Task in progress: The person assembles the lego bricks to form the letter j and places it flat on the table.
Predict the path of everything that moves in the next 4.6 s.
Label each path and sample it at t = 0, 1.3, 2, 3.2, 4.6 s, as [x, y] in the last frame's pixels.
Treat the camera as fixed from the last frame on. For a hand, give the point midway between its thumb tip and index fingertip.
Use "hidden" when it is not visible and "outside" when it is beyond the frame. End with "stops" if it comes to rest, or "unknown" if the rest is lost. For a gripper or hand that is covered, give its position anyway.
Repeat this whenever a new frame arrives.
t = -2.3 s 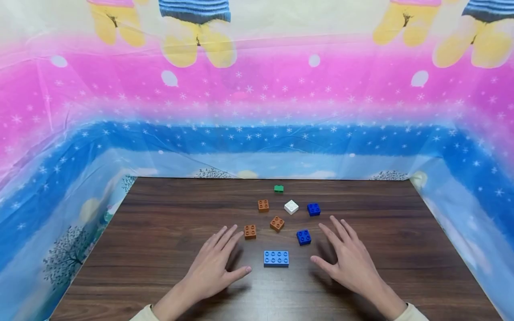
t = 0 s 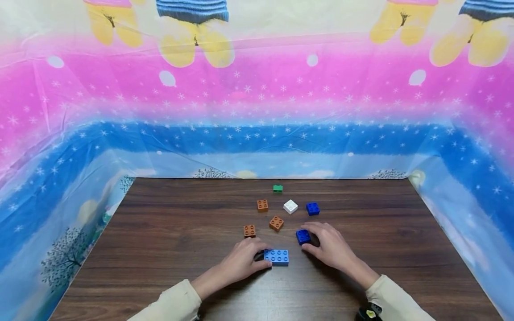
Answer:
dark blue 2x2 lego brick: [303, 236] [302, 236] [294, 243] [291, 245] [290, 245]
right hand: [294, 232] [293, 232] [285, 239] [281, 241] [280, 242]

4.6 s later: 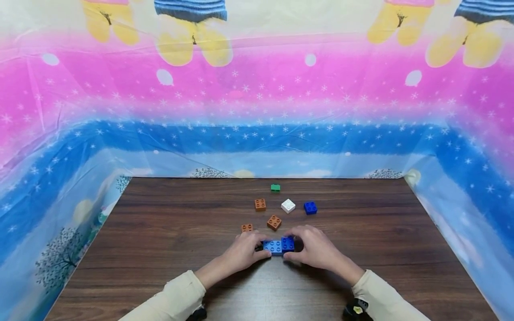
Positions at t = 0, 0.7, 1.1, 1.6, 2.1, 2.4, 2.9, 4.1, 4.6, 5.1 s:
orange-brown 2x2 lego brick: [247, 228] [247, 228] [247, 228] [247, 228] [247, 228] [248, 230] [247, 230] [252, 236] [258, 242] [261, 244]
left hand: [267, 242] [267, 242] [267, 242] [259, 231] [250, 226] [248, 228] [247, 228] [251, 232] [258, 238] [261, 240]

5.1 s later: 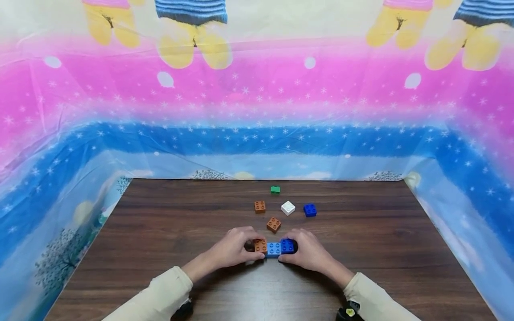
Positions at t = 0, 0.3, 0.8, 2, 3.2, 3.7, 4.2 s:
left hand: [261, 242] [261, 242] [262, 243] [268, 245] [278, 244] stops
right hand: [274, 245] [274, 245] [274, 245] [274, 245] [298, 223] [300, 210] [302, 206]

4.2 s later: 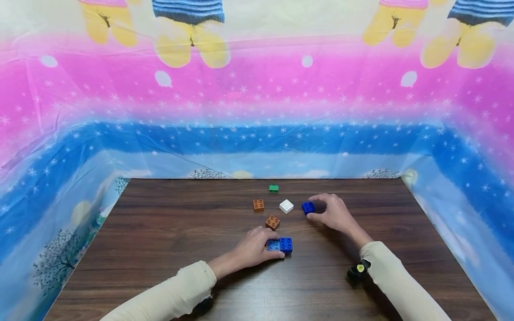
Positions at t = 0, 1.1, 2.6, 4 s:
dark blue 2x2 lego brick: [308, 208] [308, 208] [301, 217] [287, 239]
right hand: [301, 205] [299, 205] [291, 215] [278, 236]

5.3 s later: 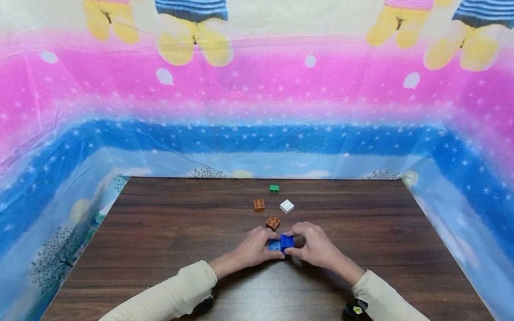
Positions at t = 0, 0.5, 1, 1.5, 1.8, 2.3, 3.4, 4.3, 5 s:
right hand: [278, 239] [278, 240] [281, 231] [287, 213] [287, 209] [282, 205] [281, 205] [285, 203] [286, 206]

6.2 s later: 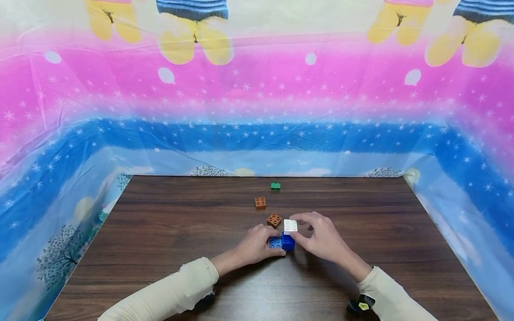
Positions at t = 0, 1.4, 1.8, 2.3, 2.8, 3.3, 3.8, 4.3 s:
right hand: [284, 223] [282, 231] [282, 231] [282, 233] [282, 226] [280, 210] [275, 211] [270, 214]

